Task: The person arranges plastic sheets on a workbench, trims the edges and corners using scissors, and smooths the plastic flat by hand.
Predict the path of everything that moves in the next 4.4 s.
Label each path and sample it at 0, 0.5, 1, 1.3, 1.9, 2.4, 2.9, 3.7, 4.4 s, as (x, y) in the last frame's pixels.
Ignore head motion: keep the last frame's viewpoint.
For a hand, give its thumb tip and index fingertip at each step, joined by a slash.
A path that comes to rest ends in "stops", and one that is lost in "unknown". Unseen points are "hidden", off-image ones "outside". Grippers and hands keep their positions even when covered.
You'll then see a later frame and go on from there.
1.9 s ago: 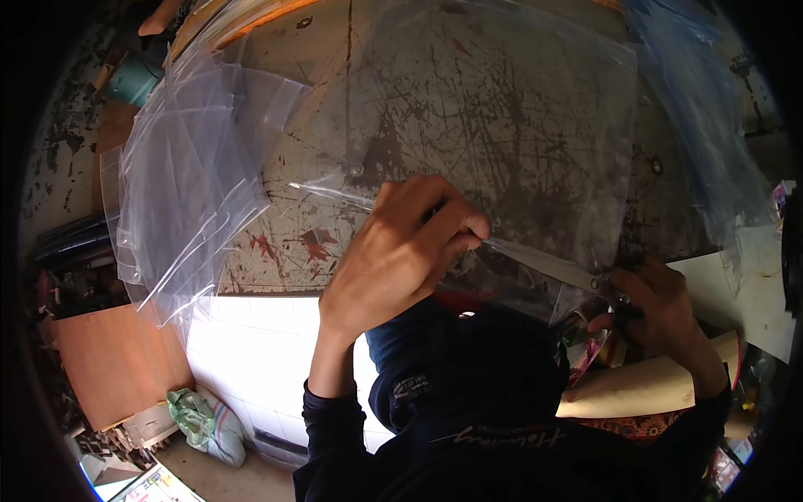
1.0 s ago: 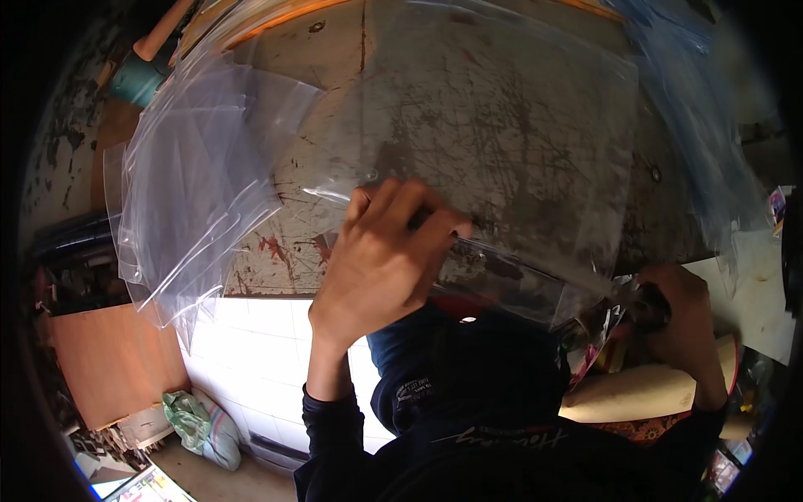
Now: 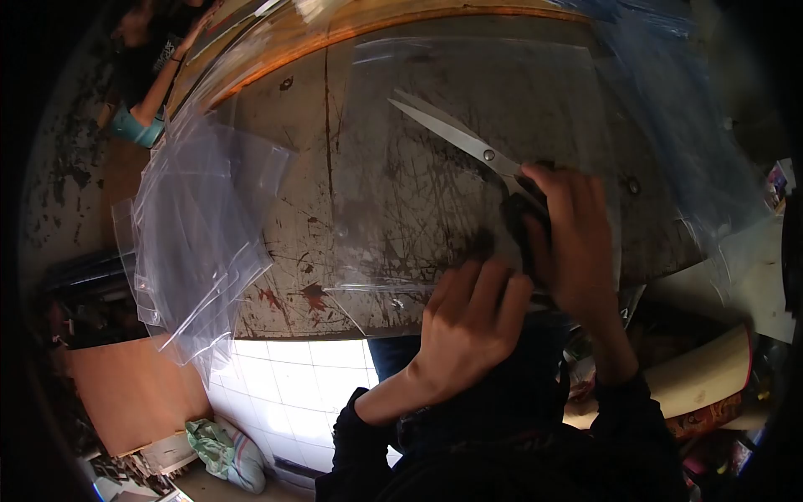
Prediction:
large black-handled scissors: (489, 156) (494, 158) (597, 222) (610, 301) (600, 296) (597, 297) (590, 299) (582, 302) (558, 305)
clear plastic sheet: (477, 169) (471, 175) (476, 178) (480, 182) (480, 181) (480, 184) (480, 185) (476, 189) (469, 190)
left hand: (503, 289)/(515, 286) (145, 384)/(131, 377) (481, 301)/(493, 274) (481, 300)/(491, 286) (477, 297)/(486, 287) (475, 296)/(483, 285) (471, 291)/(487, 279) (421, 310)/(431, 287) (427, 306)/(428, 293)
right hand: (533, 219)/(529, 170) (535, 218)/(530, 170) (590, 300)/(625, 232) (622, 335)/(635, 291) (638, 320)/(625, 286) (637, 322)/(621, 290) (616, 334)/(616, 292) (612, 325)/(604, 295) (590, 331)/(583, 305)

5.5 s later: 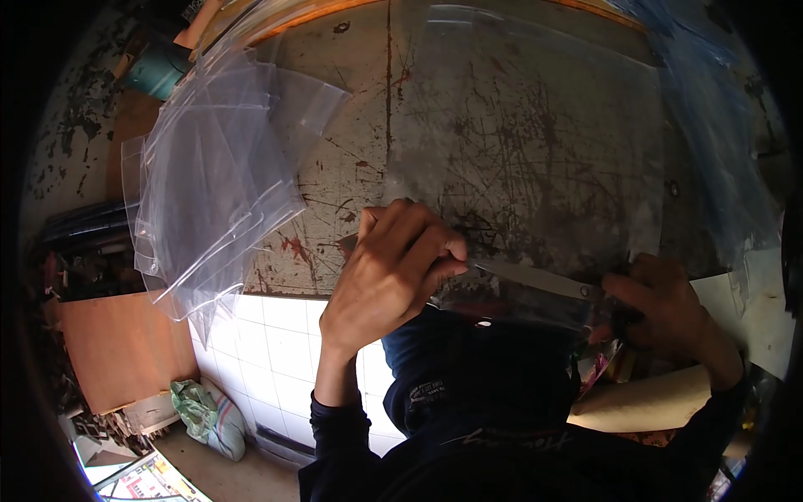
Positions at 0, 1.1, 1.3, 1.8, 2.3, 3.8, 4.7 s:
large black-handled scissors: (582, 291) (577, 292) (579, 294) (575, 295) (572, 293) (560, 298) (541, 302)
left hand: (457, 269)/(451, 257) (436, 277)/(458, 252) (439, 277)/(453, 257) (441, 276)/(448, 263) (443, 276)/(452, 260) (424, 284)/(450, 255) (426, 285)/(435, 252)
right hand: (598, 337)/(607, 293) (593, 344)/(603, 294) (595, 344)/(606, 296) (609, 332)/(601, 296) (593, 335)/(599, 292) (578, 351)/(590, 296) (560, 353)/(569, 298)

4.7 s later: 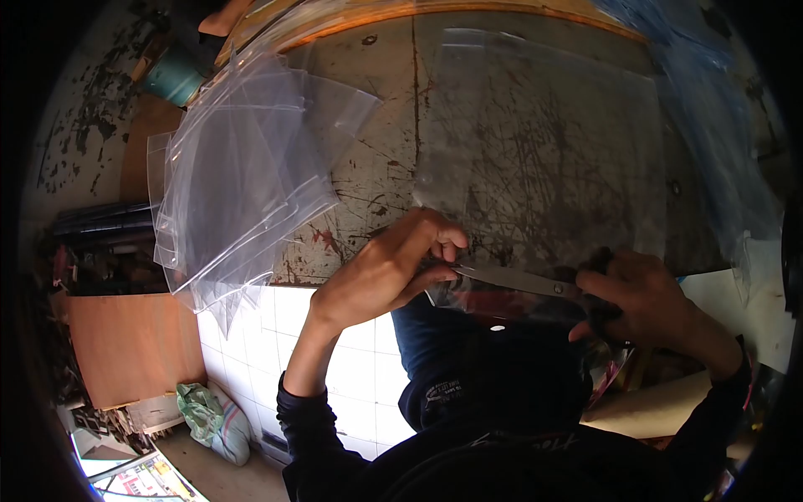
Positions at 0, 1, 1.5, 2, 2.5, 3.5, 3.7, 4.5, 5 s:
large black-handled scissors: (557, 289) (611, 279) (610, 270) (638, 261) (690, 191) stops
clear plastic sheet: (545, 173) (541, 173) (540, 173) (539, 174) (539, 174) (589, 124) (586, 117) (522, 74) (425, 173)
left hand: (452, 276)/(461, 243) (454, 279)/(454, 261) (437, 258)/(436, 252) (279, 349)/(269, 340) (372, 306)/(344, 278) (609, 236)/(622, 180) (610, 210)/(614, 182) (601, 328)/(526, 237) (523, 418)/(487, 424)
right hand: (576, 341)/(583, 288) (615, 312)/(630, 267) (617, 309)/(633, 271) (639, 306)/(653, 250) (678, 210)/(698, 195) (649, 198)/(616, 180) (641, 202)/(605, 183) (673, 158)/(604, 130) (653, 89)/(588, 68)

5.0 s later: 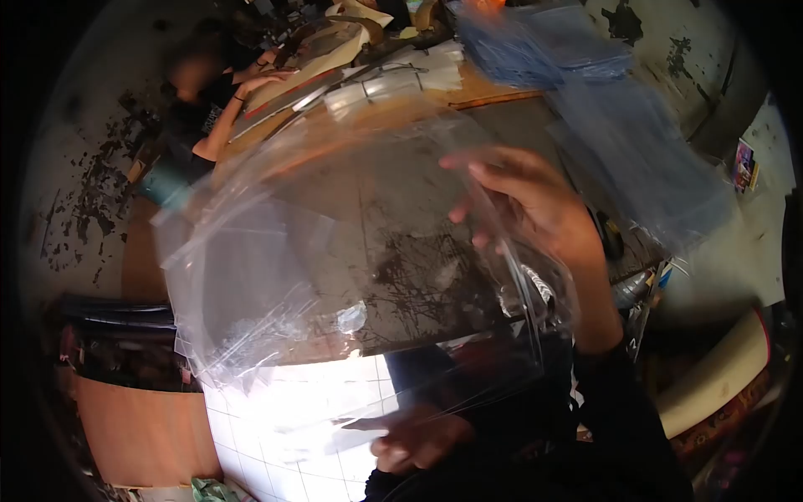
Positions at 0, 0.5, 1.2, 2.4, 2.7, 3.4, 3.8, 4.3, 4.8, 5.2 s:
clear plastic sheet: (370, 270) (435, 293) (439, 310) (457, 292) (464, 297) (655, 166) (655, 166) hidden hidden hidden
clear plastic sheet: hidden hidden hidden hidden hidden (242, 276) (251, 273) (404, 243) stops
left hand: (477, 429)/(431, 427) (552, 430)/(562, 409) (457, 394)/(473, 372) (370, 257)/(359, 229) (381, 264)/(369, 236) (290, 301)/(257, 270) (249, 328)/(229, 283) (491, 378)/(474, 303) (522, 328)/(489, 282) (515, 322)/(468, 284)
right hand: (479, 171)/(445, 172) (556, 280)/(565, 256) (538, 241)/(536, 239) (513, 228)/(517, 216) (498, 238)/(488, 184) (769, 196)/(766, 182) (753, 224)/(754, 241) (531, 260)/(529, 234) (536, 259)/(526, 250) (533, 263)/(528, 261)

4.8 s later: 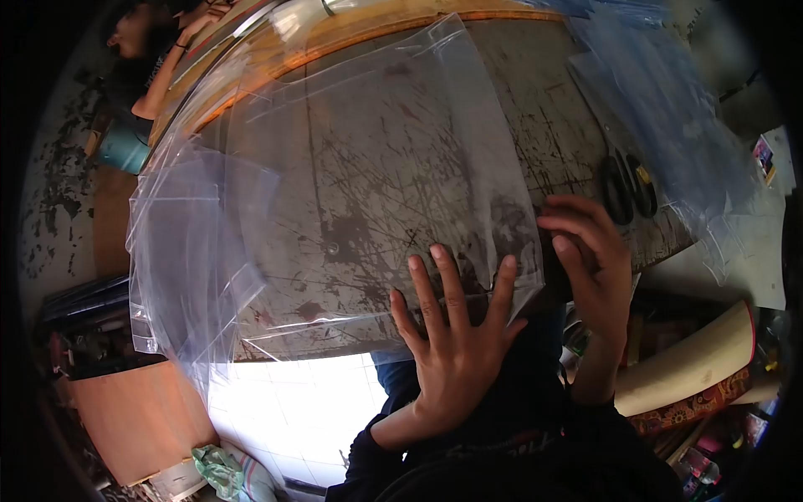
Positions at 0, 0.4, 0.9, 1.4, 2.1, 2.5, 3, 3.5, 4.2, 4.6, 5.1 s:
large black-handled scissors: (615, 157) (615, 157) (615, 157) (615, 157) (615, 157) (615, 157) (617, 157) (618, 160) (590, 328) (582, 323) (582, 324)
clear plastic sheet: (370, 201) (370, 197) (372, 191) (374, 194) (363, 198) (345, 202) (369, 202) (371, 201) (384, 202) stops
left hand: (530, 320)/(492, 260) (525, 320)/(463, 264) (498, 319)/(465, 270) (492, 313)/(473, 281) (511, 340)/(465, 297) (528, 256)/(539, 203) (545, 222)/(533, 214) (545, 229)/(530, 225) (547, 209)/(556, 196) stops
right hand: (559, 237)/(547, 222) (555, 241)/(548, 238) (536, 285)/(547, 271) (548, 269)/(549, 267) (542, 256)/(545, 254) (536, 238)/(534, 238) (611, 183)/(621, 156) (624, 190)/(632, 153) (567, 390)/(575, 359) (555, 377)/(571, 350) (554, 377)/(572, 352)

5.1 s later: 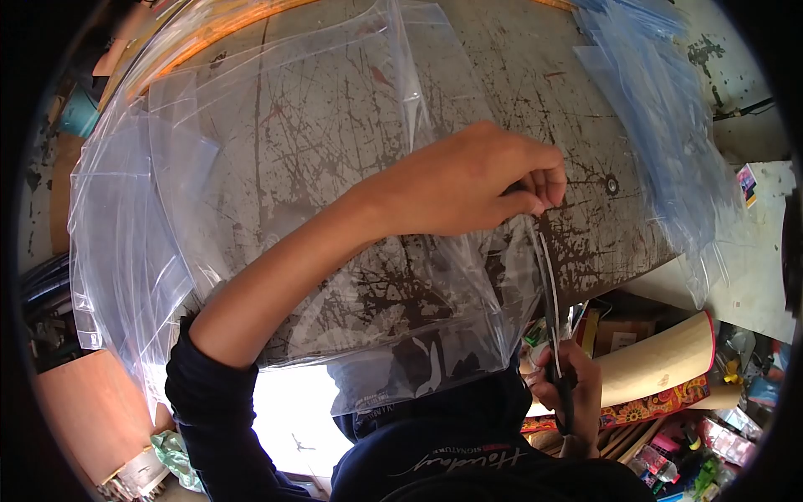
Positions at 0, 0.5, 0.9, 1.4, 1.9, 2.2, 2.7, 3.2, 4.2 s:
large black-handled scissors: (555, 334) (558, 337) (560, 341) (563, 331) (560, 334) (565, 331) (577, 320) (570, 296) (563, 288)
clear plastic sheet: (345, 188) (341, 192) (337, 194) (331, 196) (326, 196) stops
left hand: (538, 209)/(551, 196) (539, 207)/(548, 193) (540, 204)/(548, 189) (540, 195)/(549, 189) (503, 159)/(503, 152) (524, 155)/(524, 144) (525, 150)/(531, 137) (527, 143)/(529, 132) (509, 102)/(529, 104)
right hand: (522, 389)/(541, 362) (524, 389)/(543, 365) (529, 393)/(548, 362) (527, 378)/(548, 351) (532, 383)/(545, 350) (536, 390)/(550, 352) (554, 374)/(565, 342) (539, 355)/(557, 324) (545, 348)/(560, 316)

